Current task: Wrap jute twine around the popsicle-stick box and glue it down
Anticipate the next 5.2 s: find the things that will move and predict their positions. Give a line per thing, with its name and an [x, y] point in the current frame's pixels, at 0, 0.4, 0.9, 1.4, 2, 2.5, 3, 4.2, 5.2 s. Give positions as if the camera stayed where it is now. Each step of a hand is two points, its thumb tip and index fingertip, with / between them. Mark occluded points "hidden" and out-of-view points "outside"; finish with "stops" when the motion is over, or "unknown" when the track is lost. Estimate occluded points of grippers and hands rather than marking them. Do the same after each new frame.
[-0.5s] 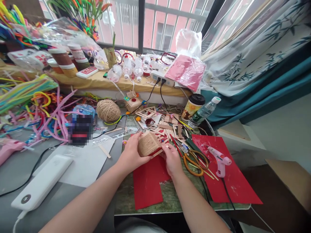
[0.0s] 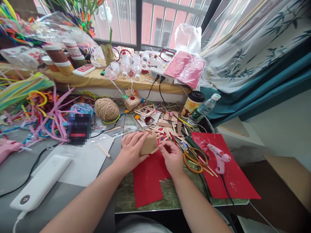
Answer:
popsicle-stick box: [147, 144] [149, 146] [146, 145] [147, 141] [150, 146] [147, 147] [146, 151] [147, 146] [156, 162]
wooden popsicle stick: [157, 148] [163, 150] [166, 147] [164, 141] [164, 142] [164, 142] [167, 143] [177, 141] [165, 141]
left hand: [148, 153]/[149, 133] [149, 154]/[146, 134] [146, 143]/[142, 135] [147, 147]/[143, 135] [148, 152]/[145, 130] [151, 164]/[145, 131] [135, 147]/[147, 136] [152, 162]/[144, 130] [155, 168]/[165, 152]
right hand: [161, 145]/[161, 145] [167, 148]/[165, 144] [171, 143]/[170, 141] [163, 143]/[163, 141] [148, 158]/[158, 153] [163, 145]/[160, 149] [168, 141]/[165, 140] [175, 140]/[177, 140] [158, 148]/[157, 149]

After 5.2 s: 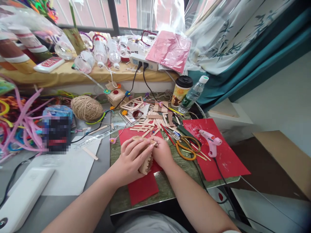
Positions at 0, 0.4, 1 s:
popsicle-stick box: [145, 159] [144, 152] [142, 150]
left hand: [146, 165]/[153, 147] [149, 165]/[145, 137] [144, 166]/[138, 132]
right hand: [147, 144]/[146, 145] [145, 144]/[145, 137] [151, 139]/[153, 140]

